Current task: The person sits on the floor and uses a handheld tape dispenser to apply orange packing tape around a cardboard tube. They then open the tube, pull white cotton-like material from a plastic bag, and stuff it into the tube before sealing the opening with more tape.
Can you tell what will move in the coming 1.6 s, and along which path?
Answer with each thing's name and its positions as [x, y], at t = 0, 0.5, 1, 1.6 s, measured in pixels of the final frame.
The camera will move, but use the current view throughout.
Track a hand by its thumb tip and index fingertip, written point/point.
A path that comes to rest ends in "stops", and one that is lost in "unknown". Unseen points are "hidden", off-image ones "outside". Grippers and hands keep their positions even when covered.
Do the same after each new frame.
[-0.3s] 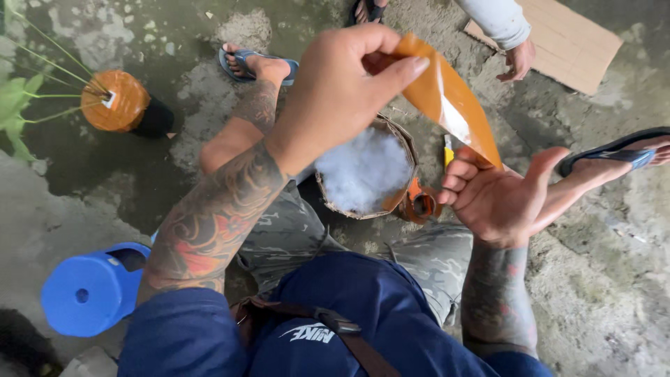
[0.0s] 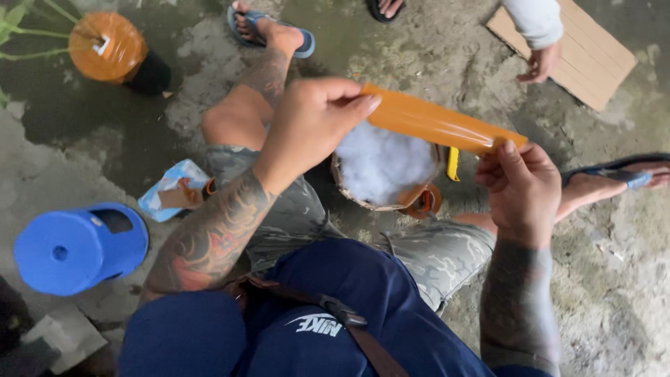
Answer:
strip of orange packing tape: [442, 124] [394, 151] [390, 157] [384, 164]
left hand: [368, 105]/[364, 99] [322, 143]/[324, 140] [325, 148]/[324, 152] [326, 156]/[328, 155]
right hand: [510, 146]/[502, 150] [471, 141]/[473, 154] [464, 150]/[467, 163] [458, 153]/[449, 167]

